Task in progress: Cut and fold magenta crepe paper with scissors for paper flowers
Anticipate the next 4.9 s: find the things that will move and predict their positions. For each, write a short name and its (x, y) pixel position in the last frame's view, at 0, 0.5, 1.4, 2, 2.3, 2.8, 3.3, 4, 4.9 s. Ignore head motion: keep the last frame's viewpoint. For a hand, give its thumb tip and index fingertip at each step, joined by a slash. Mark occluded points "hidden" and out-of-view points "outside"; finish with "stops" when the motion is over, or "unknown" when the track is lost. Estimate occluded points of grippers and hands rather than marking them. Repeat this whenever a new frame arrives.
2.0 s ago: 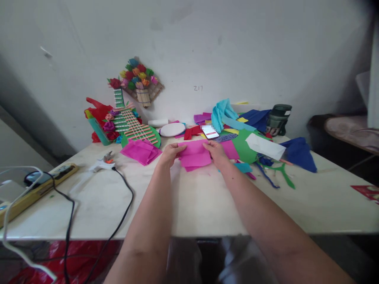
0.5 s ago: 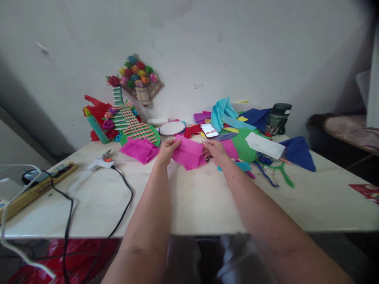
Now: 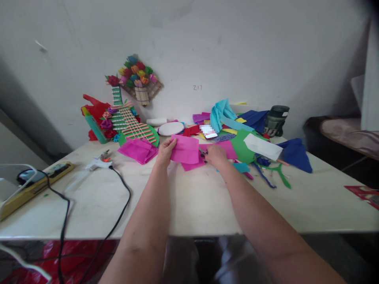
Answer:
folded magenta crepe paper piece: (185, 149) (186, 151) (189, 156) stops
black-handled scissors: (203, 155) (202, 154) (207, 146) (202, 148) (202, 152) (201, 151) (200, 150) stops
left hand: (178, 140)/(177, 141) (180, 140)/(180, 143) (183, 145)/(184, 148) (185, 147)/(186, 149) stops
right hand: (206, 155)/(207, 153) (206, 158)/(204, 154) (208, 149)/(207, 147) (200, 154)/(197, 150) (199, 160)/(197, 155) (200, 160)/(197, 154) (200, 158)/(198, 152) (199, 158)/(198, 153) (197, 160)/(198, 156)

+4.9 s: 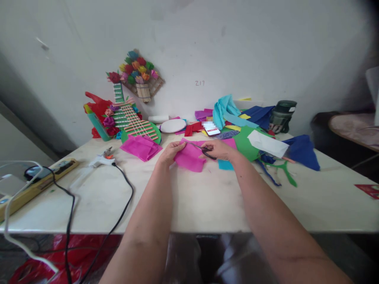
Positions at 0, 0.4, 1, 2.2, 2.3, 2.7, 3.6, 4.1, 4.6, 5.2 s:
folded magenta crepe paper piece: (191, 156) (190, 156) (191, 158) (191, 159) (191, 159) (192, 160) (193, 157) (190, 152) (190, 149) (191, 147)
black-handled scissors: (200, 148) (200, 147) (199, 147) (198, 147) (198, 147) (198, 147) (207, 140) (213, 152) (216, 156) (216, 156)
left hand: (188, 144)/(188, 147) (187, 144)/(188, 147) (189, 145)/(190, 148) (190, 146)/(190, 149) (190, 146)/(190, 149) (190, 146)/(191, 149) (189, 144)/(189, 147) (185, 140)/(186, 141) (183, 137)/(184, 137) (187, 141)/(189, 143)
right hand: (199, 157)/(201, 153) (200, 156)/(200, 152) (198, 156)/(199, 152) (200, 154)/(199, 151) (200, 154)/(198, 151) (198, 156)/(197, 150) (205, 146)/(208, 142) (214, 153)/(216, 152) (198, 143)/(200, 149) (193, 149)/(194, 147)

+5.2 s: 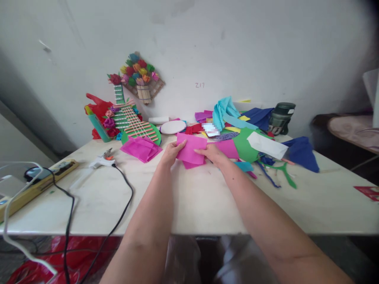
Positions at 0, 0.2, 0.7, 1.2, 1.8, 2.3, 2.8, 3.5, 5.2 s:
folded magenta crepe paper piece: (191, 148) (192, 147) (194, 148) (191, 147) (175, 143) (143, 142) (163, 135) (170, 143) (145, 146)
square magenta crepe paper piece: (191, 165) (191, 165) (191, 165) (191, 165) (191, 165) (191, 165) (190, 155) stops
left hand: (187, 142)/(189, 144) (187, 141)/(189, 144) (187, 140)/(185, 147) (182, 138)/(178, 147) (165, 137)/(161, 147) (130, 143)/(133, 151) (152, 135)/(152, 145) (158, 140)/(158, 149) (143, 147)/(135, 138)
right hand: (193, 150)/(194, 148) (193, 149)/(194, 148) (193, 147)/(195, 145) (197, 143)/(199, 146) (200, 140)/(199, 147) (199, 142)/(199, 149) (198, 150)/(203, 154) (201, 152)/(201, 154) (201, 150)/(200, 152)

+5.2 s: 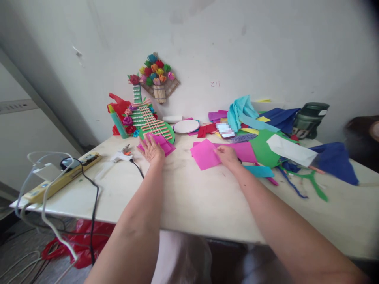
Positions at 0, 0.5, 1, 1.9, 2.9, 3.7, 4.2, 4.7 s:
square magenta crepe paper piece: (205, 155) (207, 147) (206, 141) (206, 135) (199, 137) stops

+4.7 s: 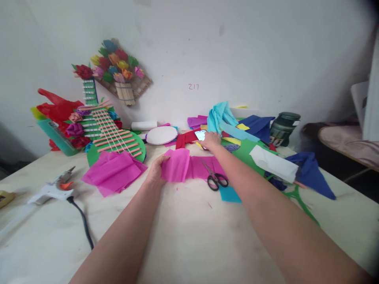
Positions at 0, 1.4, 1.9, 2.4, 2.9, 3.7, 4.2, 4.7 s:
black-handled scissors: (214, 177) (214, 177) (216, 177) (217, 178) (212, 162) (212, 166) stops
square magenta crepe paper piece: (175, 165) (168, 163) (163, 164) (162, 169) (167, 173) (157, 181) (155, 184) (152, 184)
left hand: (170, 157)/(171, 154) (157, 156)/(160, 161) (150, 156)/(153, 164) (153, 165)/(150, 162) (158, 166)/(160, 158) (185, 183)/(179, 174) (186, 175)/(180, 166) (178, 174)/(181, 171)
right hand: (197, 140)/(205, 135) (213, 167)/(209, 155) unknown

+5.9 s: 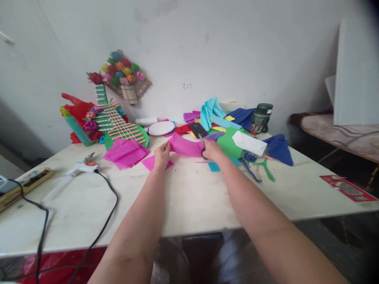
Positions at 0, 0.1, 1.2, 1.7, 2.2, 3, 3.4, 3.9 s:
black-handled scissors: (204, 148) (205, 147) (208, 138) (194, 139) (192, 138) (201, 133) (201, 133) (192, 139)
long magenta crepe paper strip: (189, 148) (191, 147) (198, 146) (200, 144) (199, 144) (199, 147) (201, 150) (200, 155)
left hand: (169, 144)/(172, 142) (169, 144)/(172, 142) (175, 147)/(171, 137) (181, 150)/(173, 136) (179, 147)/(175, 135) (183, 151)/(180, 135) (186, 154)/(186, 139) (188, 150)/(188, 151)
right hand: (204, 151)/(203, 143) (206, 150)/(204, 143) (204, 138)/(206, 132) (191, 139)/(193, 133) (186, 139)/(187, 140) (194, 135)/(199, 132) (194, 137)/(198, 130) (185, 144)/(187, 135)

